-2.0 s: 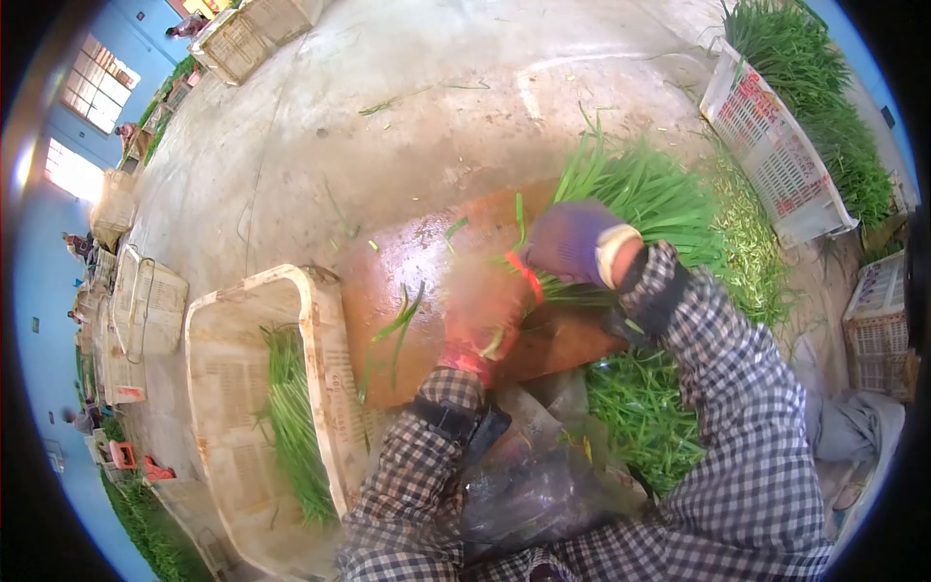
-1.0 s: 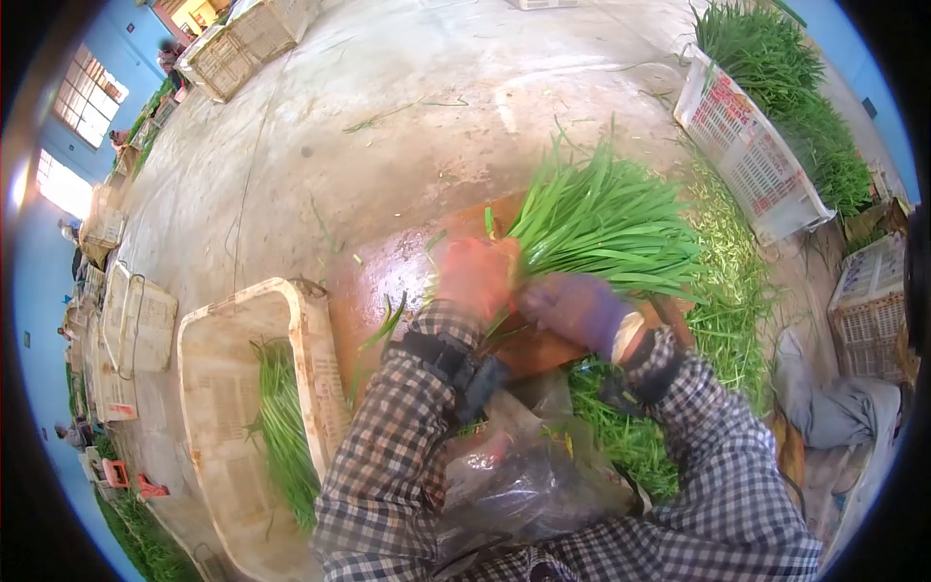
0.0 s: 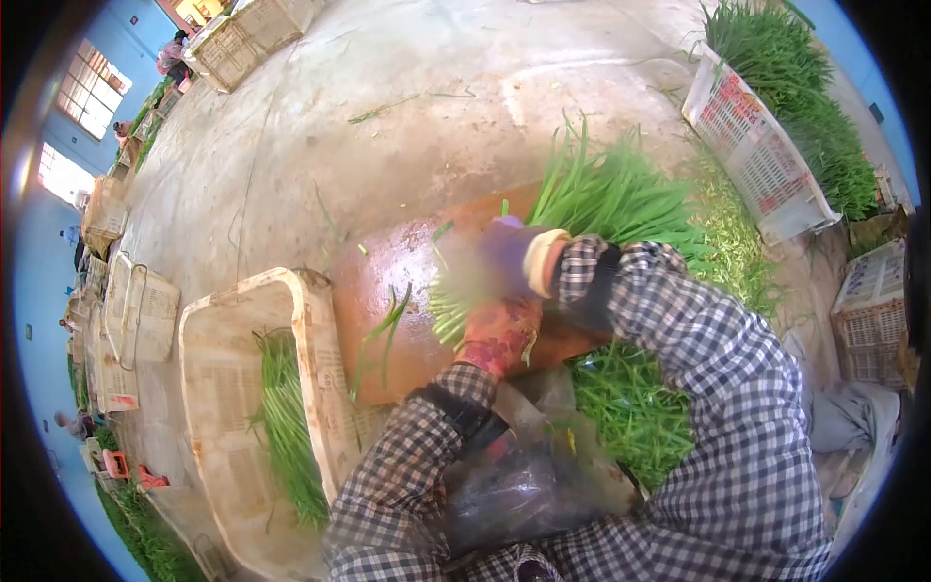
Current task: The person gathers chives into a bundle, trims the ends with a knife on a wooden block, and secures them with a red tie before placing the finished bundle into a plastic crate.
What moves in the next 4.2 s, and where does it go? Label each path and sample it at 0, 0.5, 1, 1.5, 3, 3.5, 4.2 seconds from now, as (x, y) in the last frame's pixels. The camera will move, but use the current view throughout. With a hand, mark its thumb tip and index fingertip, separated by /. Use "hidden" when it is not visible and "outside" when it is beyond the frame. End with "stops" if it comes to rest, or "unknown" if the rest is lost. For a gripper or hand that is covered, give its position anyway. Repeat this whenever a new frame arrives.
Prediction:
chive bundle with red tie: (567, 233) (547, 256) (384, 199) (412, 310) (431, 300) (431, 303) (405, 308)
curved knife with wooden handle: (690, 307) (690, 307) (690, 307) (646, 263) (575, 303) (552, 271) (647, 265)
left hand: (520, 318)/(524, 301) (535, 352)/(536, 345) (336, 201)/(302, 166) (501, 332)/(483, 276) (543, 296)/(535, 260) (539, 298)/(536, 260) (493, 324)/(483, 278)
right hand: (493, 277)/(491, 270) (564, 284)/(530, 233) (399, 318)/(386, 235) (656, 309)/(669, 263) (577, 349)/(583, 339) (560, 324)/(568, 315) (661, 301)/(672, 273)

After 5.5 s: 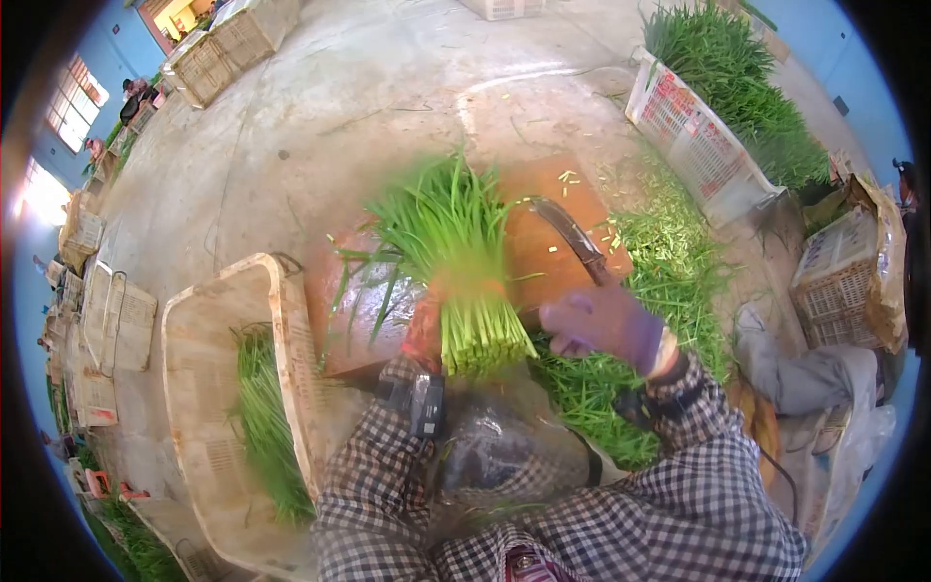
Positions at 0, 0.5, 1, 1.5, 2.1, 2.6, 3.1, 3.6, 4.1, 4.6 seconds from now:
chive bundle with red tie: (458, 265) (435, 256) (422, 258) (451, 220) (445, 245) (447, 254) (431, 245) (401, 233) (400, 238) (412, 241)
left hand: (462, 287)/(482, 282) (452, 285)/(466, 271) (435, 276)/(451, 264) (480, 298)/(483, 271) (410, 265)/(439, 261) (441, 288)/(467, 265) (456, 306)/(463, 267) (414, 277)/(429, 256) (399, 282)/(413, 261) (403, 279)/(425, 264)
right hand: (544, 313)/(551, 329) (509, 345)/(528, 346) (521, 331)/(509, 342) (524, 240)/(498, 249) (482, 247)/(470, 247) (498, 255)/(480, 235) (481, 242)/(463, 237) (432, 221)/(433, 218) (490, 160)/(505, 147) (421, 196)/(449, 178)

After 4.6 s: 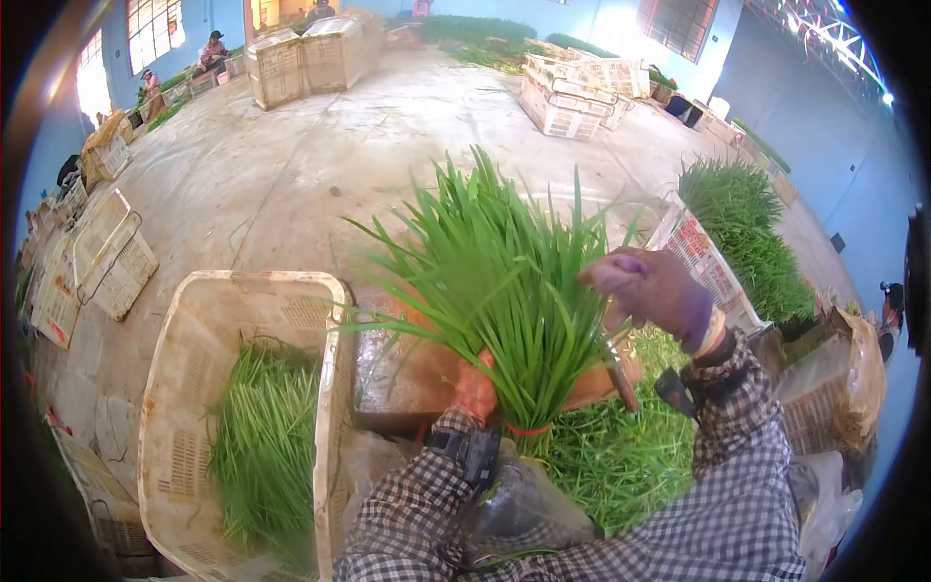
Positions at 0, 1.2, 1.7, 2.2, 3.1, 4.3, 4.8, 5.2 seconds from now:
chive bundle with red tie: (506, 313) (489, 311) (577, 303) (567, 278) hidden outside outside outside
left hand: (492, 342)/(508, 335) (489, 340)/(473, 316) (540, 341)/(578, 345) (514, 350)/(525, 287) unknown
right hand: (597, 279)/(596, 273) (610, 408)/(607, 378) (600, 341)/(616, 316) (554, 370)/(556, 262) (488, 399)/(475, 390) (567, 404)/(555, 404) (570, 452)/(568, 416) (625, 450)/(622, 444)

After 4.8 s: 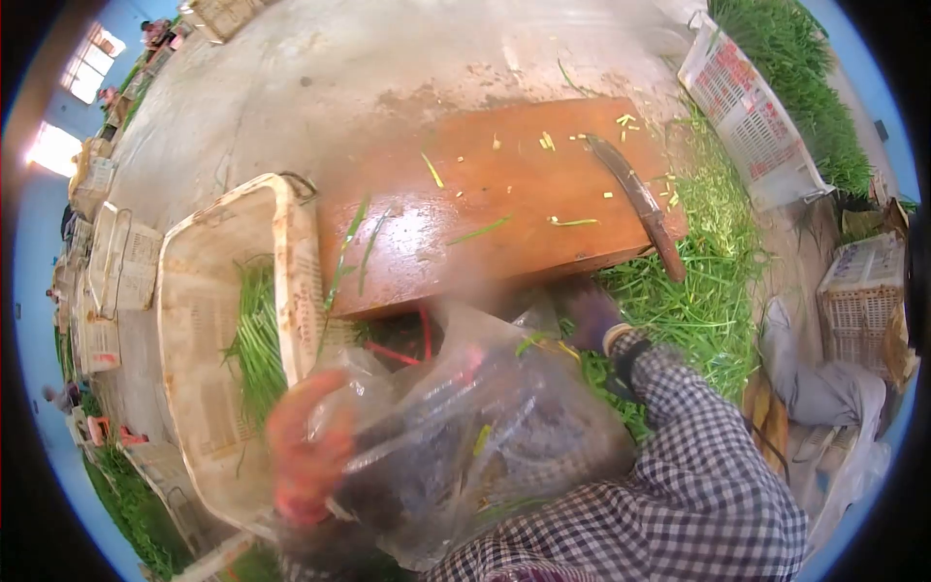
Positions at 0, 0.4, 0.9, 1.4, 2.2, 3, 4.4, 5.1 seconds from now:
red tie strip: (396, 355) (396, 355) (396, 355) (396, 355) (438, 308) (455, 217) (476, 183) (476, 183)
left hand: (342, 415)/(330, 384) (456, 407)/(448, 406) (461, 467)/(456, 467) (442, 485)/(439, 481) (409, 365)/(391, 335) (461, 225)/(474, 228) (238, 377)/(241, 355) (275, 330)/(258, 336)
right hand: (564, 339)/(566, 294) (640, 335)/(638, 324) (559, 313)/(562, 303) (418, 332)/(419, 327) (426, 296)/(423, 308) (491, 318)/(472, 289) (522, 301)/(509, 246) (526, 264)/(516, 217)

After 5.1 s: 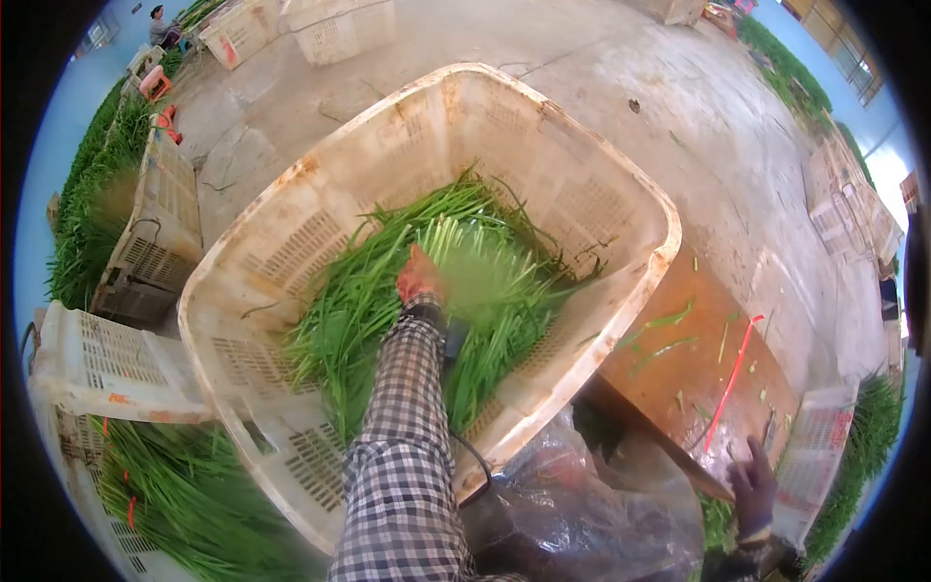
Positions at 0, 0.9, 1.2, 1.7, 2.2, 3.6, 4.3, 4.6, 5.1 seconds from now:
loose handful of chives: (436, 291) (430, 330) (417, 351) (446, 361) (513, 365) (717, 378) (782, 377) (775, 427) (770, 481)
left hand: (443, 274)/(415, 255) (473, 368)/(446, 323) (410, 317)/(416, 286) (483, 365)/(479, 335) (440, 429)/(438, 411) (730, 389)/(732, 349) (793, 406)/(787, 388) (792, 408)/(797, 365) (822, 416)/(823, 407)
right hand: (737, 472)/(755, 440) (449, 314)/(473, 262) (423, 349)/(417, 326) (423, 380)/(412, 356) (628, 314)/(611, 304) (660, 529)/(637, 530) (777, 483)/(751, 410) (795, 439)/(787, 416) outside/(760, 548)

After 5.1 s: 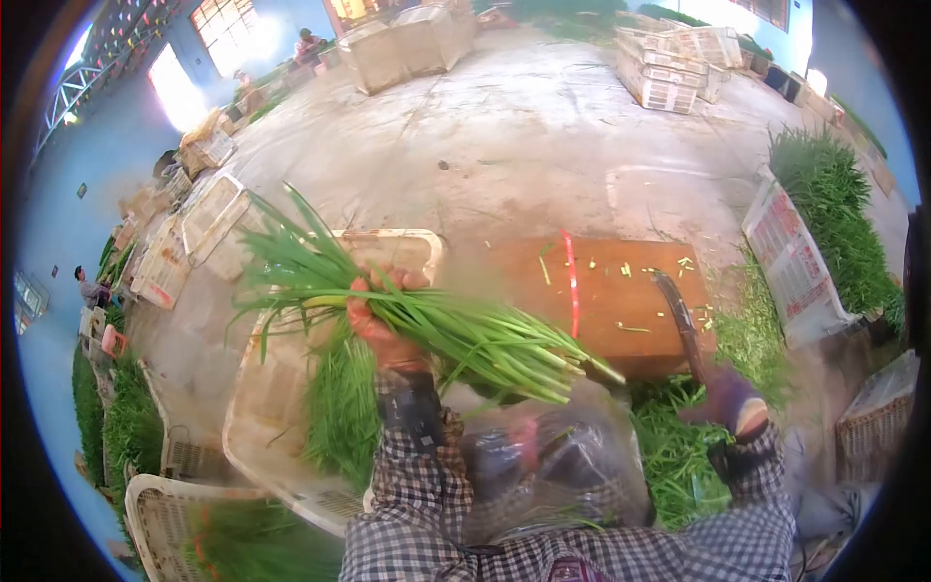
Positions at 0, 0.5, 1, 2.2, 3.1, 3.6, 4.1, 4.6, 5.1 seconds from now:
loose handful of chives: (415, 316) (419, 303) (435, 327) (383, 381) (467, 441) (487, 442) (475, 461) (506, 441) (580, 449)
left hand: (357, 280)/(376, 273) (391, 269)/(405, 274) (340, 293)/(352, 290) (361, 368)/(372, 368) (384, 553)/(415, 496) (392, 341)/(397, 312) (468, 417)/(463, 398) (503, 498)/(505, 449) (563, 496)/(571, 457)
right hand: (683, 423)/(701, 366) (547, 371)/(537, 351) (678, 422)/(684, 366) (585, 375)/(502, 355) (529, 352)/(515, 347) (522, 368)/(500, 355) (497, 392)/(478, 375) (552, 359)/(520, 355) (628, 389)/(625, 371)

